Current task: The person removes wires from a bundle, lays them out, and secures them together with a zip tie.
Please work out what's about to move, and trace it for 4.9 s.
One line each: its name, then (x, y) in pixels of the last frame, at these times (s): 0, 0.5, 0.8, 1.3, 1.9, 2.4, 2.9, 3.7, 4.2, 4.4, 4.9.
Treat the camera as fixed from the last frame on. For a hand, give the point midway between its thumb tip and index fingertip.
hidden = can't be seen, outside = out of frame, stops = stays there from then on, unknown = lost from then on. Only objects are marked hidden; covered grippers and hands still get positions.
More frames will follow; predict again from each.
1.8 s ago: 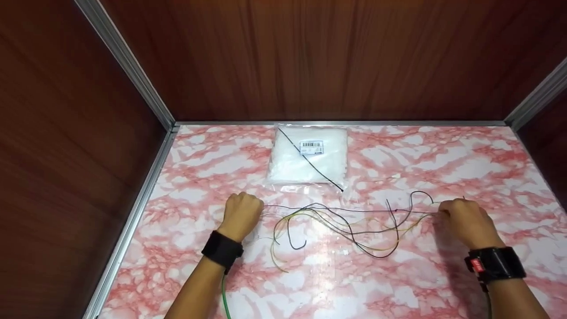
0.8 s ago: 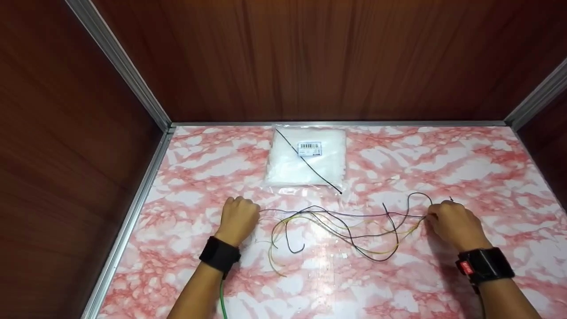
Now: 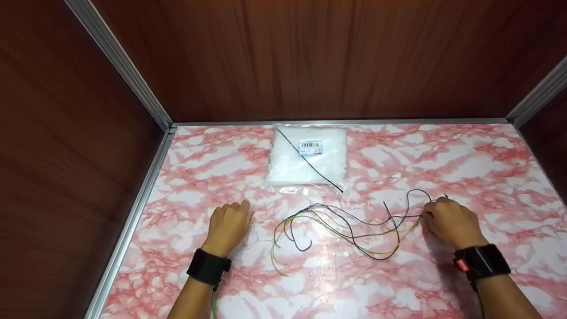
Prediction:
left hand: (254, 211) (243, 216) (218, 206) (273, 198) (286, 203) (277, 208) (275, 214) (273, 216) (267, 215) (269, 215) (270, 211)
right hand: (427, 214) (426, 212) (423, 209) (366, 199) (356, 207) (388, 205) (415, 209) (431, 206) (428, 207) (424, 209) (386, 198)

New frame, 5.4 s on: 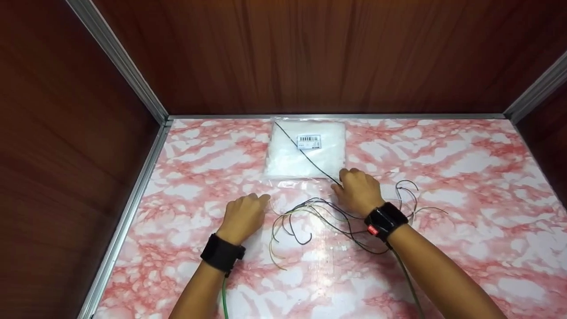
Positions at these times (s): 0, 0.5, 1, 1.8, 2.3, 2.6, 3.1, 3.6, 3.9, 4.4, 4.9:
black zip tie: (307, 157) (312, 162) (341, 195) (356, 256) (351, 287) (367, 282) (357, 278) (344, 262) (342, 255) (335, 246) (331, 248)
left hand: (263, 203) (263, 206) (266, 206) (266, 207) (269, 206) (272, 204) (298, 195) (312, 196) (314, 198) (315, 199) (322, 198)
right hand: (342, 184) (354, 192) (382, 227) (399, 302) outside outside outside outside (381, 312) (377, 297) (377, 300)

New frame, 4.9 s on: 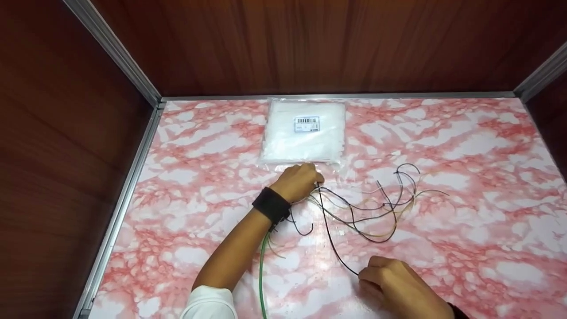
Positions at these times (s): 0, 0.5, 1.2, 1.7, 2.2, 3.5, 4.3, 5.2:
bundle of thin colored wires: (346, 205) (346, 204) (324, 189) stops
black zip tie: (329, 234) (328, 234) (325, 230) (325, 227) (328, 227) (317, 218) (314, 209) (314, 209)
left hand: (320, 183) (316, 180) (307, 177) (305, 182) (303, 181) (325, 167) (327, 169) (328, 173)
right hand: (373, 285) (369, 282) (369, 278) (369, 275) (367, 274) (339, 209) (332, 180) (329, 177)

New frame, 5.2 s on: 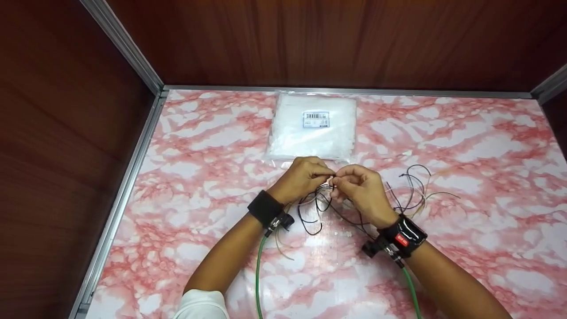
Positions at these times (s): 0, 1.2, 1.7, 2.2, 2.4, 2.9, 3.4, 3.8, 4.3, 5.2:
bundle of thin colored wires: (340, 204) (340, 204) (340, 204) (340, 204) (340, 204) (340, 204) (332, 210) (337, 211) (334, 219) (329, 220)
black zip tie: (322, 209) (324, 205) (323, 203) (321, 204) (319, 204) (318, 202) (316, 201) (316, 197) (317, 186) (322, 179)
left hand: (338, 173) (337, 175) (335, 176) (332, 176) (330, 176) (328, 175) (328, 173) (328, 171) (328, 165) (329, 159)
right hand: (339, 177) (333, 175) (329, 176) (326, 177) (325, 177) (323, 179) (321, 181) (321, 182) (320, 189) (320, 192)

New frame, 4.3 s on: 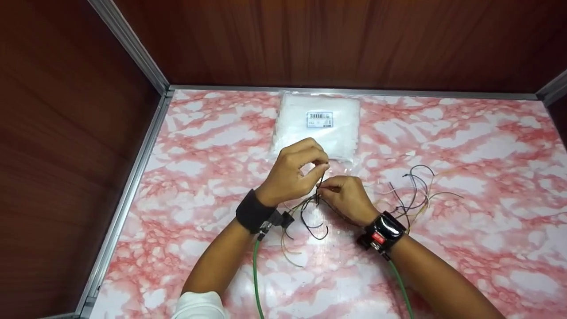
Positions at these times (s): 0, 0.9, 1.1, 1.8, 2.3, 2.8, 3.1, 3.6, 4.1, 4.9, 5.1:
bundle of thin colored wires: (337, 209) (335, 210) (338, 206) (333, 194) (335, 198) (337, 198) (339, 196) (339, 196) (340, 198) stops
black zip tie: (320, 184) (325, 178) (337, 219) (322, 202) (325, 206) (338, 215) (332, 206) (322, 204) (316, 199) (315, 203) (309, 205)
left hand: (331, 163) (332, 157) (335, 180) (322, 190) (326, 195) (326, 201) (328, 195) (330, 196) (324, 202) stops
right hand: (323, 188) (323, 191) (324, 191) (324, 193) (338, 198) (339, 198) (335, 196) (336, 196) (337, 198) (351, 202) (355, 200)

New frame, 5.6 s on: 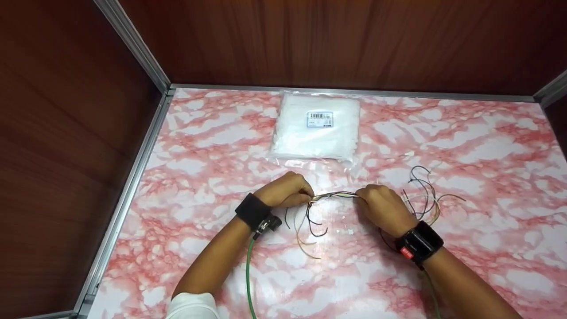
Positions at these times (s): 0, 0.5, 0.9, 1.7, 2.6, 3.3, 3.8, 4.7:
black zip tie: (309, 204) (308, 204) (311, 202) (306, 185) (308, 182) (306, 187) (306, 194) (320, 168)
left hand: (315, 198) (314, 194) (316, 194) (317, 195) (309, 189) (312, 181) (317, 179) (319, 183)
right hand: (364, 199) (346, 202) (318, 197) (311, 198) (309, 200) (308, 198) (311, 197) (322, 196)

